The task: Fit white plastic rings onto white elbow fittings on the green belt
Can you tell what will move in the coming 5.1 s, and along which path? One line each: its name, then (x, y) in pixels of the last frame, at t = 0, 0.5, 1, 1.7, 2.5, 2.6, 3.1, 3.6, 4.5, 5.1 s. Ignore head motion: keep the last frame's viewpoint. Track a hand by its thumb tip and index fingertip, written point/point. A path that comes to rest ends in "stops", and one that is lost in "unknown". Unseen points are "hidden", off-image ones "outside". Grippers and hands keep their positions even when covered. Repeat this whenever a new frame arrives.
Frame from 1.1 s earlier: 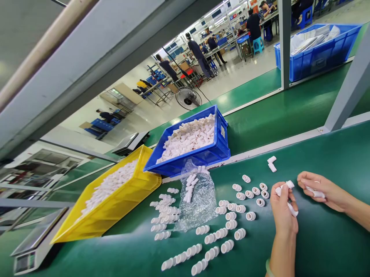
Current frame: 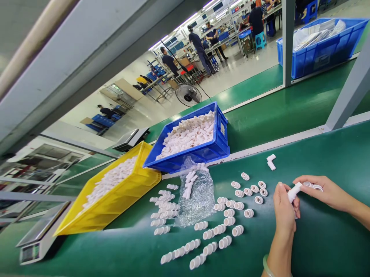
handful of white plastic fittings: (312, 186) (308, 191) (310, 197) (267, 165) (271, 168) (268, 171) (266, 171) (264, 171) (286, 169) (279, 169)
handful of white plastic sleeves: (292, 196) (294, 200) (297, 213) (300, 207) (296, 199) (297, 200) (297, 201) (297, 202) (294, 199) (294, 200)
white fitting with ring: (295, 190) (293, 194) (288, 188) (259, 170) (256, 184) (256, 184) (258, 185) (257, 174) (256, 177) (256, 177)
left hand: (280, 183)/(291, 192) (283, 183)/(292, 192) (283, 183)/(293, 190) (291, 189)/(296, 191) (297, 190)/(293, 188) (297, 190)/(294, 189) (300, 194)/(296, 190) (300, 193)/(297, 190) (292, 191)/(294, 189) (293, 193)/(293, 189)
right hand: (299, 186)/(293, 187) (294, 191)/(287, 187) (297, 198)/(288, 186) (258, 172)/(260, 171) (260, 176)/(265, 175) (260, 178)/(261, 176) (262, 178)/(254, 186) (257, 181)/(256, 181) (278, 170)/(279, 168) (271, 168)/(270, 167)

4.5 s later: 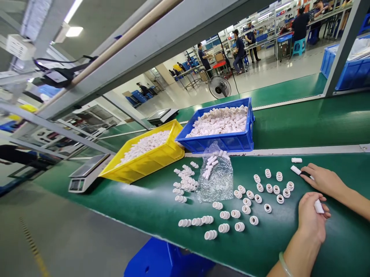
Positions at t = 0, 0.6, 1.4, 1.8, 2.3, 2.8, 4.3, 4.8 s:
handful of white plastic fittings: (311, 177) (303, 175) (353, 196) (343, 206) (344, 208) (360, 205) outside (362, 206)
handful of white plastic sleeves: (319, 206) (319, 207) (324, 208) (322, 207) (319, 204) (323, 206) (325, 197) (328, 200)
white fitting with ring: hidden hidden (340, 190) (331, 197) (329, 197) (336, 198) (339, 188) (342, 196)
short white plastic fitting: (297, 160) (297, 160) (297, 160) (297, 160) (325, 178) (342, 182) hidden hidden
left hand: (319, 197)/(320, 196) (319, 200)/(319, 196) (326, 192)/(324, 199) (336, 206)/(333, 203) (335, 200)/(330, 202) (343, 204)/(336, 207) (332, 185)/(325, 187) (337, 187)/(335, 191)
right hand: (302, 175)/(302, 174) (295, 171)/(293, 171) (346, 184)/(333, 179) (339, 193)/(320, 183) (337, 192)/(321, 188) (338, 202)/(329, 198) (350, 189)/(342, 189) (346, 204)/(325, 181)

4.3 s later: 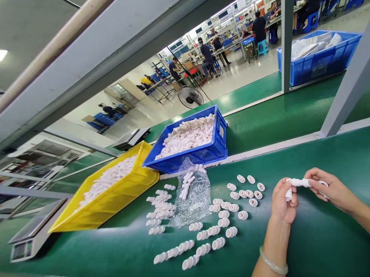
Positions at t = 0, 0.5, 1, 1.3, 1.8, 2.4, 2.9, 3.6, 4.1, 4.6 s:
handful of white plastic fittings: (323, 187) (318, 194) (319, 198) (317, 197) (326, 196) (303, 166) (268, 175) (314, 180) (319, 185) (316, 187)
handful of white plastic sleeves: (288, 194) (291, 197) (291, 199) (291, 199) (292, 194) (308, 203) (308, 201) (288, 188) (292, 190) (289, 192)
white fitting with ring: (299, 182) (302, 190) (301, 192) (300, 192) (307, 185) (289, 164) (261, 178) stops
white fitting with ring: hidden hidden hidden hidden hidden hidden hidden (307, 174) (303, 174) (297, 181)
left hand: (291, 182)/(289, 183) (294, 183)/(297, 186) (294, 185)/(299, 192) (296, 187)/(297, 195) (311, 196)/(304, 188) (314, 192)/(309, 195) (318, 199)/(313, 194) (293, 183)/(290, 181) (299, 186)/(296, 181) (300, 186)/(298, 181)
right hand: (307, 181)/(303, 181) (304, 198)/(290, 176) (302, 203)/(293, 180) (305, 206)/(292, 182) (307, 182)/(303, 184) (286, 169)/(285, 164) (261, 182)/(259, 178) (304, 169)/(297, 172) (305, 171)/(301, 171) (299, 179)/(294, 176)

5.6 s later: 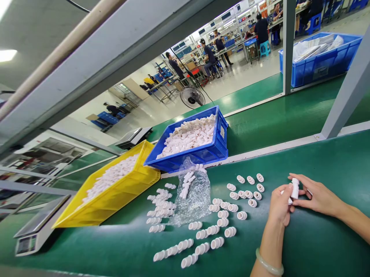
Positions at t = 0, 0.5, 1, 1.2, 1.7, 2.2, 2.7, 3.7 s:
handful of white plastic fittings: (309, 192) (310, 193) (310, 184) (306, 181) (297, 172) (302, 177) (303, 183) (292, 186)
handful of white plastic sleeves: (288, 199) (289, 202) (294, 203) (302, 206) (299, 198) (293, 195) (290, 195) (288, 193)
white fitting with ring: (295, 188) (296, 189) (294, 179) (280, 182) (269, 186) stops
left hand: (293, 183)/(299, 188) (294, 185)/(300, 191) (293, 183)/(301, 191) (305, 194)/(307, 194) (307, 196)/(303, 190) (289, 182)/(299, 187) (280, 179)/(292, 191) (280, 180)/(289, 190)
right hand: (293, 199)/(288, 178) (295, 199)/(287, 182) (296, 181)/(292, 179) (279, 182)/(279, 184) (291, 167)/(285, 167) (305, 177)/(297, 171) (305, 185)/(295, 182) (297, 196)/(289, 180)

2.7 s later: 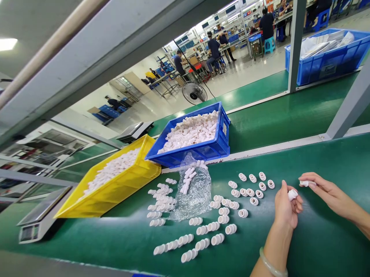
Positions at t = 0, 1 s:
handful of white plastic fittings: (306, 183) (295, 186)
right hand: (308, 185)/(298, 181) (300, 195)/(292, 179)

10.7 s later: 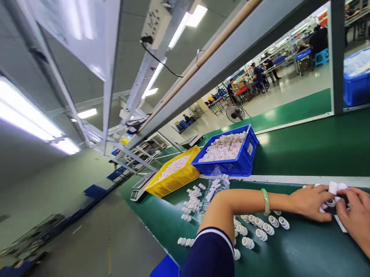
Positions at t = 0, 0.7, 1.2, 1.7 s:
bunch of white plastic fittings: (334, 199) (331, 207) (322, 199) (320, 203)
short white plastic fitting: hidden (319, 152) (333, 140) hidden
short white plastic fitting: hidden (320, 182) (310, 176) (310, 176)
left hand: (337, 222)/(337, 202) (327, 187)/(326, 178) (331, 150)/(337, 143) (321, 165)/(318, 165)
right hand: (342, 200)/(340, 193) (336, 196)/(340, 188) (330, 196)/(331, 188) (333, 196)/(334, 189)

